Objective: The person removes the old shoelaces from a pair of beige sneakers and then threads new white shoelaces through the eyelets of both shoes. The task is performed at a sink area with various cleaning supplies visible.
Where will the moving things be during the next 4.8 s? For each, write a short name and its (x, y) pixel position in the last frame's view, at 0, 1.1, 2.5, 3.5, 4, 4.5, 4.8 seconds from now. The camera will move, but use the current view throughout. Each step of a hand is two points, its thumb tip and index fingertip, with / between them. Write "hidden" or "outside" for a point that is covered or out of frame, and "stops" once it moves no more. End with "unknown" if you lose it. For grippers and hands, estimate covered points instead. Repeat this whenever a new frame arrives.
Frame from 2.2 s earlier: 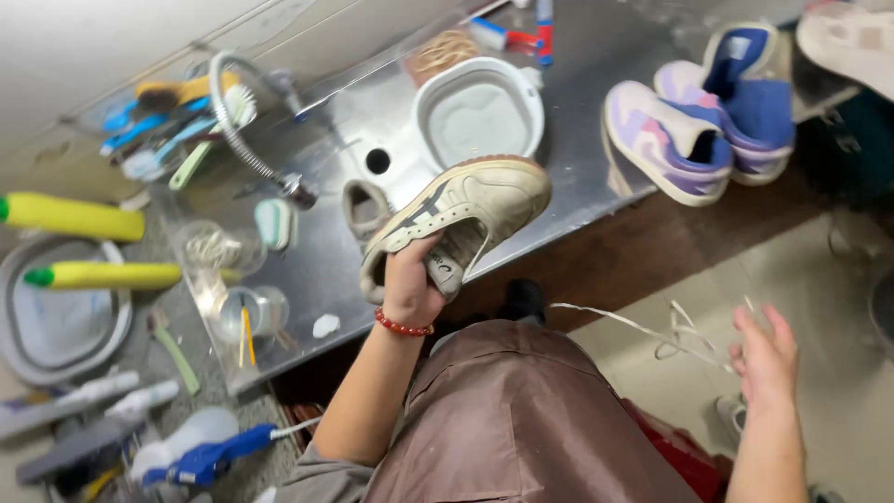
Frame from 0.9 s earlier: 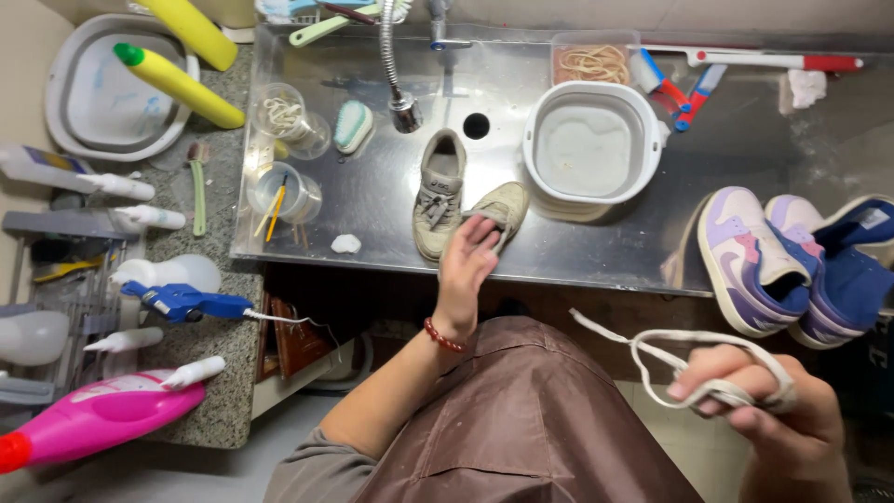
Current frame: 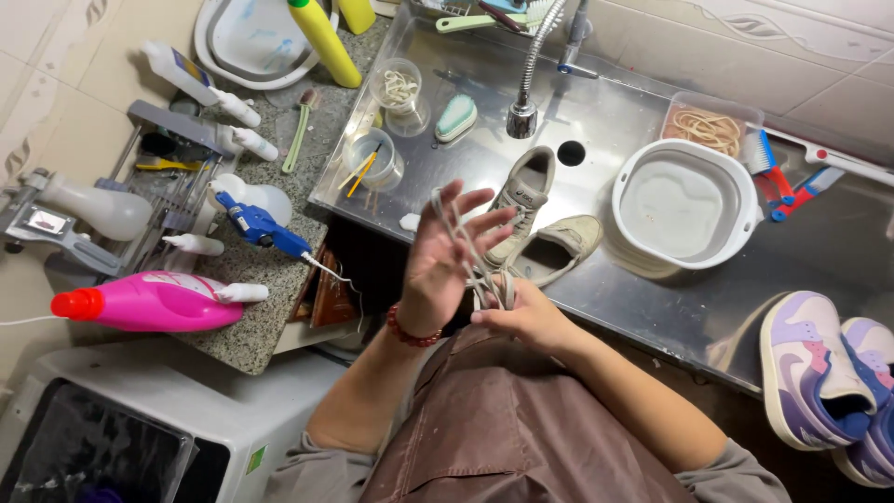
beige sneaker with dark stripes: (555, 250) (539, 261) (553, 260) stops
off-white shoelace: (475, 263) (474, 293) (429, 175) (380, 47) (378, 43) (381, 34) (381, 34)
left hand: (455, 243)/(465, 206) (461, 290)/(478, 283) (429, 173)/(434, 168) (376, 49)/(381, 44) (384, 60)/(384, 51) (380, 22)/(374, 20) (367, 51)/(364, 49)
right hand: (481, 319)/(491, 305) (522, 256)/(503, 236) (436, 198)/(436, 191) (488, 277)/(490, 270) (493, 280)/(494, 273) (493, 281)/(495, 273) (502, 277)/(503, 269)

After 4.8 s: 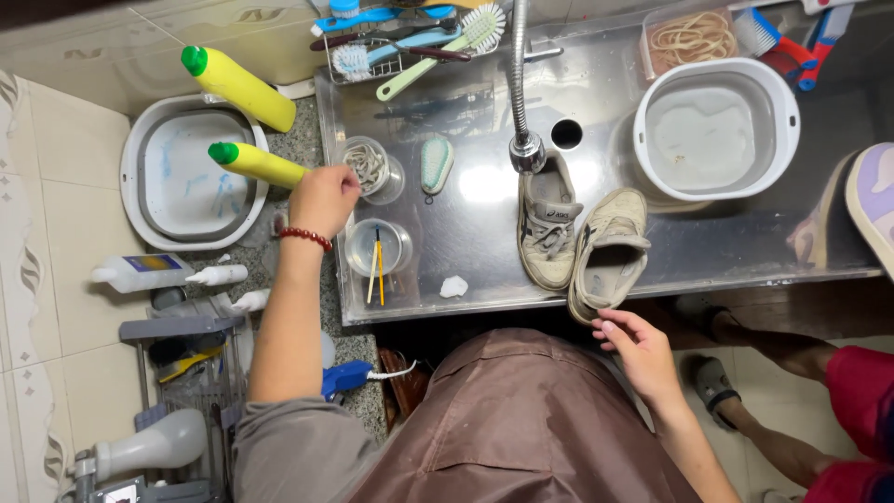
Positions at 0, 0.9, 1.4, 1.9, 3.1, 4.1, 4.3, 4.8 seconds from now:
beige sneaker with dark stripes: (609, 253) (630, 259) (641, 255) (663, 256) (694, 249) stops
beige sneaker with dark stripes: (548, 222) (574, 225) (582, 223) (582, 223) (556, 257) (547, 276) (556, 271) (550, 223)
off-white shoelace: (550, 236) (550, 236) (550, 236) (550, 236) (548, 249) (577, 250) (572, 278) (543, 246)
left hand: (360, 190)/(355, 189) (616, 287)/(609, 261) (656, 311)/(649, 287) (662, 320)/(655, 295) (570, 244)/(552, 247) (558, 282)/(547, 286) (577, 299)/(563, 301) (601, 315)/(586, 310)
right hand: (607, 326)/(599, 313) (683, 303)/(710, 264) (709, 257)/(707, 245) (708, 253)/(711, 230) (605, 255)/(603, 243) (664, 258)/(651, 259) (644, 322)/(644, 315) (663, 349)/(670, 341)

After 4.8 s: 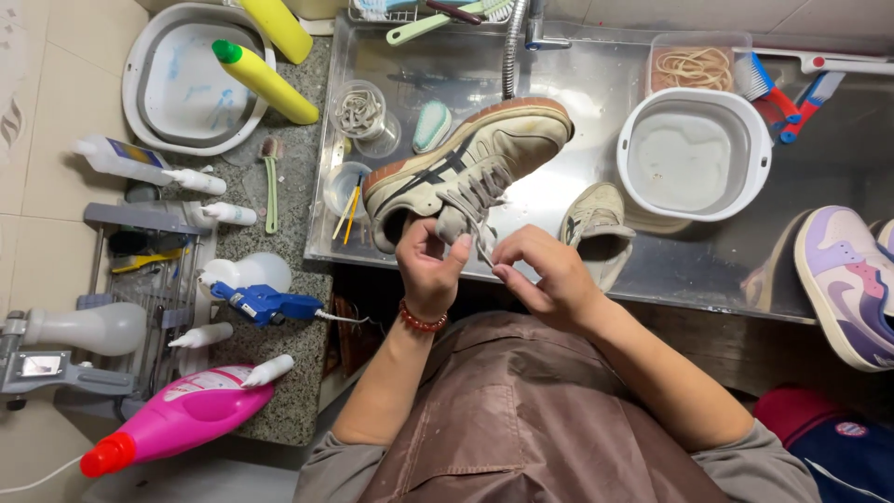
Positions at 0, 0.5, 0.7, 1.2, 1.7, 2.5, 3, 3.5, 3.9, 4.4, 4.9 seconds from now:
beige sneaker with dark stripes: (468, 168) (488, 151) (497, 147) (437, 124) (485, 133) (478, 151) (469, 164) (488, 175) (502, 182) (449, 130) (481, 145)
off-white shoelace: (479, 210) (471, 190) (472, 189) (468, 203) (507, 191) (511, 181) (489, 200) (504, 212) (517, 207) (475, 219) (502, 194)
left hand: (466, 238)/(455, 232) (458, 245)/(452, 207) (438, 233)/(454, 182) (440, 202)/(429, 168) (480, 231)/(480, 193) (486, 213)/(485, 194) (445, 202)/(449, 183) (478, 210)/(486, 192) (496, 207)/(503, 193) (425, 162)/(425, 142) (495, 239)/(472, 189)
right hand: (501, 270)/(506, 262) (488, 237)/(485, 219) (495, 234)/(499, 223) (506, 343)/(496, 320) (511, 230)/(523, 208) (522, 224)/(525, 205) (530, 275)/(528, 264) (525, 292)/(539, 284) (532, 285)/(546, 261) (519, 338)/(531, 332) (515, 249)/(530, 226)

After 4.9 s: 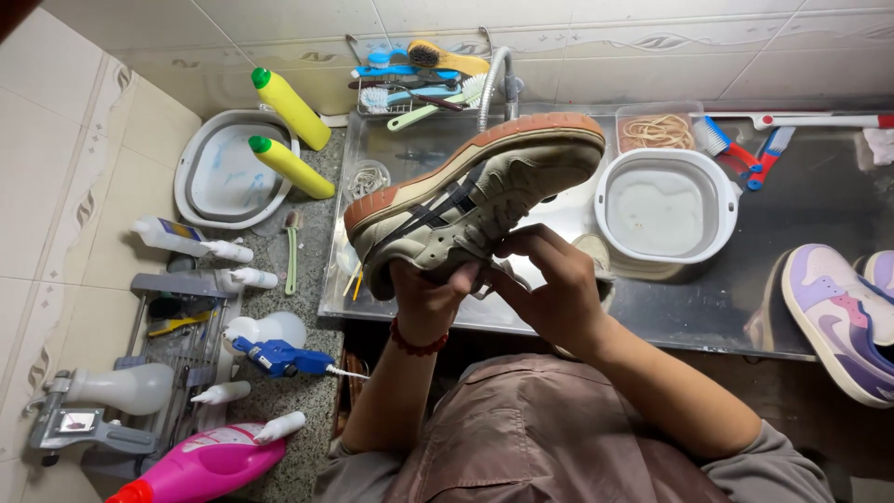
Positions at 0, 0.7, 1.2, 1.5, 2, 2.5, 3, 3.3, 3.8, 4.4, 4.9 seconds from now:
beige sneaker with dark stripes: (468, 196) (470, 202) (476, 206) (470, 198) (492, 194) (504, 199) (526, 206) (536, 225) (515, 165) (486, 206) (486, 204)
off-white shoelace: (485, 235) (500, 240) (512, 234) (522, 229) (521, 242) (529, 251) (551, 253) (562, 251) (516, 201) (519, 223) (518, 223)
left hand: (474, 270)/(452, 227) (461, 252)/(443, 233) (475, 256)/(474, 242) (462, 251)/(444, 231) (461, 246)/(447, 224) (500, 263)/(503, 233) (526, 271)/(529, 240) (531, 283)/(532, 253) (520, 237)/(501, 211) (500, 260)/(502, 242) (504, 257)/(499, 243)
right hand: (489, 275)/(498, 253) (522, 273)/(531, 250) (548, 246)/(555, 249) (600, 231)/(594, 238) (610, 271)/(598, 265) (542, 272)/(539, 281) (563, 257)/(550, 266) (617, 267)/(604, 263) (545, 244)/(576, 226) (520, 247)/(524, 243) (541, 231)/(532, 237)

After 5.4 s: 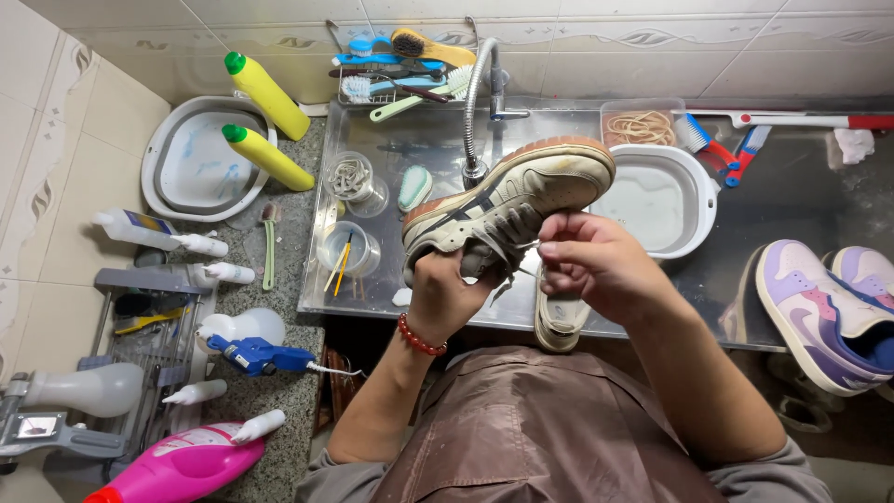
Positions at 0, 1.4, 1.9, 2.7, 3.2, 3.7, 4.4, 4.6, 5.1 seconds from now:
beige sneaker with dark stripes: (506, 207) (494, 245) (454, 196) (492, 197) (488, 200) (456, 205) (440, 185) (457, 173) (501, 179)
off-white shoelace: (511, 240) (500, 233) (490, 214) (515, 201) (512, 221) (496, 236) (484, 253) (487, 235) (497, 211)
left hand: (501, 267)/(487, 244) (480, 291)/(472, 260) (465, 250)/(465, 235) (502, 262)/(517, 242) (485, 223)/(501, 232) (470, 218)/(478, 234) (412, 200)/(437, 208) (423, 208)/(444, 195) (480, 264)/(465, 210)
right hand: (551, 247)/(545, 239) (590, 106)/(590, 115) (596, 217)/(615, 204) (514, 237)/(514, 221) (507, 274)/(517, 257) (513, 323)/(516, 305) (549, 376)/(546, 369) (559, 364)/(553, 352) (516, 246)/(527, 227)

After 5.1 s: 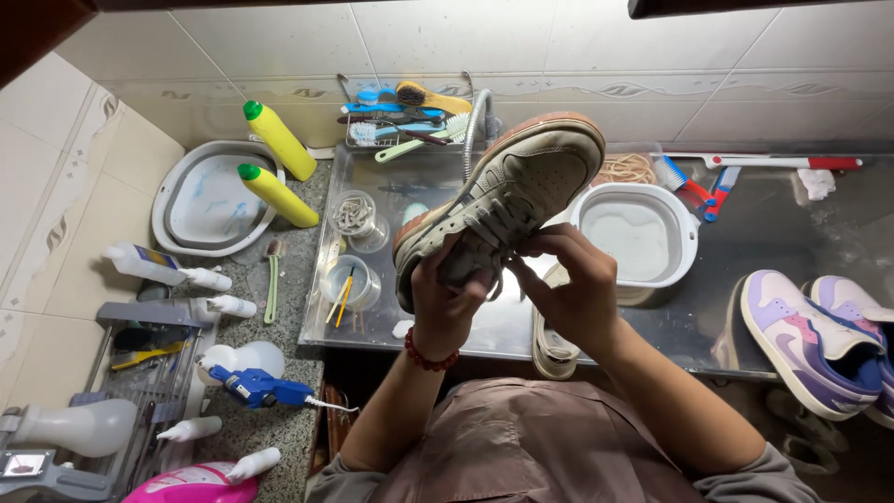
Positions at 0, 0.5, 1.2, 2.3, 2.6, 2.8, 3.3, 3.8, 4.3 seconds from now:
beige sneaker with dark stripes: (499, 203) (510, 210) (509, 232) (490, 230) (467, 222) (422, 210) (484, 222) (439, 226) (450, 232)
off-white shoelace: (496, 231) (499, 250) (506, 262) (499, 275) (492, 271) (475, 261) (512, 227) (514, 257) (588, 213)
left hand: (480, 281)/(466, 231) (483, 273)/(478, 263) (488, 284)/(488, 263) (451, 277)/(456, 266) (432, 265)/(434, 245) (397, 257)/(393, 231) (492, 284)/(493, 259) (474, 267)/(473, 244) (475, 277)/(478, 257)
right hand: (514, 264)/(524, 245) (523, 277)/(527, 259) (536, 277)/(544, 272) (625, 309)/(616, 320) (687, 335)/(665, 305) (808, 323)/(771, 316) (509, 264)/(513, 245) (570, 237)/(562, 217) (759, 152)/(749, 100)

